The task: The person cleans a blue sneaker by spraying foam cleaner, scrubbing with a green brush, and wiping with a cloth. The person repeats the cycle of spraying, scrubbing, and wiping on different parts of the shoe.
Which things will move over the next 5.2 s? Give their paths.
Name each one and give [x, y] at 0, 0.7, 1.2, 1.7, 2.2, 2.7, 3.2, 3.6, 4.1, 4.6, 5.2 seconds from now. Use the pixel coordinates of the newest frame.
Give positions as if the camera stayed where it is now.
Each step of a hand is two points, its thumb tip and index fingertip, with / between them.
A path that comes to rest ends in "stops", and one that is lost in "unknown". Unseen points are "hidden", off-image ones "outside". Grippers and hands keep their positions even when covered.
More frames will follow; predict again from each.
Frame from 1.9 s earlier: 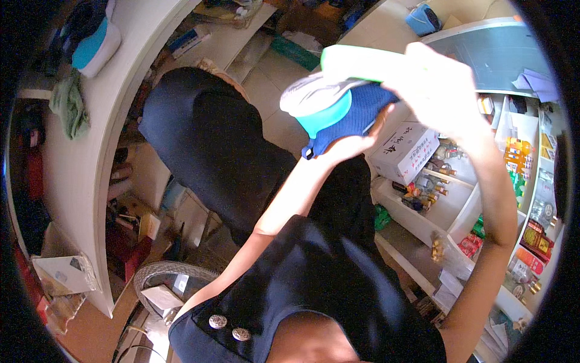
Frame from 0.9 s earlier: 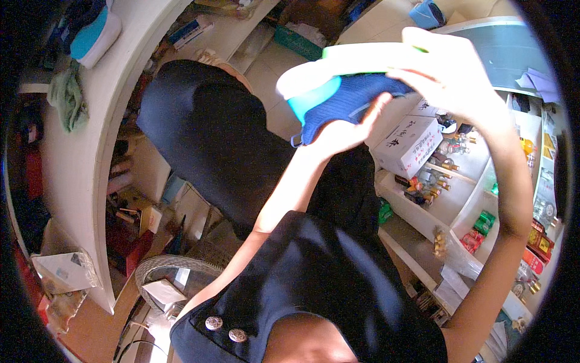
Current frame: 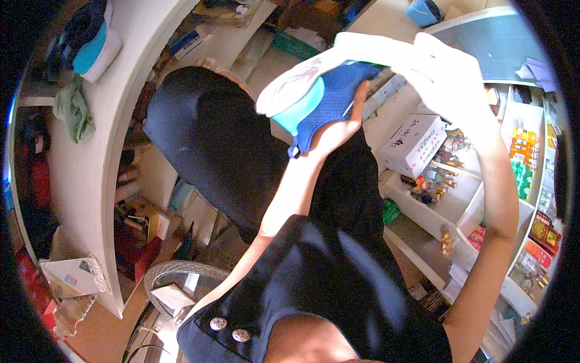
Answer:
blue sneaker with turquoise heel: [319, 98] [330, 91] [318, 88] [315, 84] [319, 86] [324, 70] [329, 69] [335, 69] [332, 102] [383, 89] [369, 102]
green scrub brush: [397, 53] [416, 53] [412, 53] [390, 42] [387, 49] outside outside stops
pale green cloth: [73, 111] [73, 111] [73, 111] [73, 111] [73, 111] [73, 111] outside outside [372, 57] [309, 86] [434, 76]
left hand: [371, 91]/[359, 71] [373, 94]/[358, 72] [331, 80]/[339, 71] [310, 86]/[333, 70] [313, 79]/[328, 61] [349, 72]/[346, 63] [357, 88]/[352, 76] [359, 81]/[353, 66] [365, 108]/[355, 89] [368, 115]/[349, 92] [377, 119]/[381, 102]
right hand: [401, 72]/[397, 61] [427, 74]/[426, 64] [416, 69]/[421, 70] [395, 59]/[398, 53] [393, 52]/[389, 40] outside [73, 128]/[67, 121] [475, 4]/outside [380, 51]/[369, 39] [331, 79]/[324, 52] [443, 66]/[431, 60]

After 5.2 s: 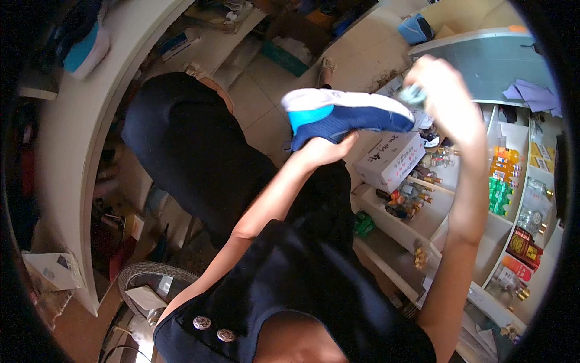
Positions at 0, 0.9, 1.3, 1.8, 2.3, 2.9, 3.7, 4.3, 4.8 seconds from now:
blue sneaker with turquoise heel: [346, 116] [347, 106] [345, 128] [333, 103] [320, 88] [329, 94] [334, 51] [381, 75] [362, 79]
pale green cloth: [413, 94] [447, 72] [326, 111] [372, 95] [382, 85] [341, 130] [307, 168] [375, 173] [351, 157]
left hand: [353, 133]/[358, 117] [354, 128]/[357, 112] [362, 151]/[365, 134] [354, 128]/[366, 118] [326, 102]/[327, 93] [335, 108]/[337, 107] [290, 55]/[310, 47] [313, 60]/[369, 47] [288, 67]/[345, 71]
right hand: [424, 85]/[412, 79] [465, 88]/[455, 61] [321, 113]/[308, 108] [386, 108]/[371, 100] [405, 114]/[392, 99] [375, 52]/[371, 45] [311, 161]/[304, 152] [357, 169]/[390, 148] [337, 155]/[368, 138]

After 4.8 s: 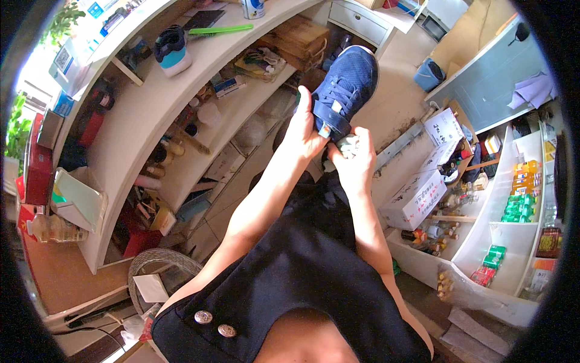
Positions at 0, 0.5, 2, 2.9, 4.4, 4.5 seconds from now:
blue sneaker with turquoise heel: [344, 91] [288, 89] [134, 162] [176, 66] [296, 32] [309, 29]
blue sneaker with turquoise heel: [172, 50] [172, 50] [171, 44] [140, 71] [263, 9] [280, 5]
green scrub brush: [220, 30] [220, 30] [220, 30] [220, 30] [400, 6] [411, 14]
pale green cloth: [344, 148] [321, 159] [204, 67] [326, 110] [416, 61] [423, 68]
left hand: [295, 86]/[334, 89] [230, 102]/[279, 84] [156, 213]/[141, 200] [176, 102]/[171, 87] [254, 51]/[251, 39] [271, 45]/[269, 34]
right hand: [333, 145]/[353, 128] [336, 163]/[328, 156] [180, 61]/[179, 44] [320, 91]/[320, 89] [406, 51]/[402, 46] [416, 59]/[413, 54]

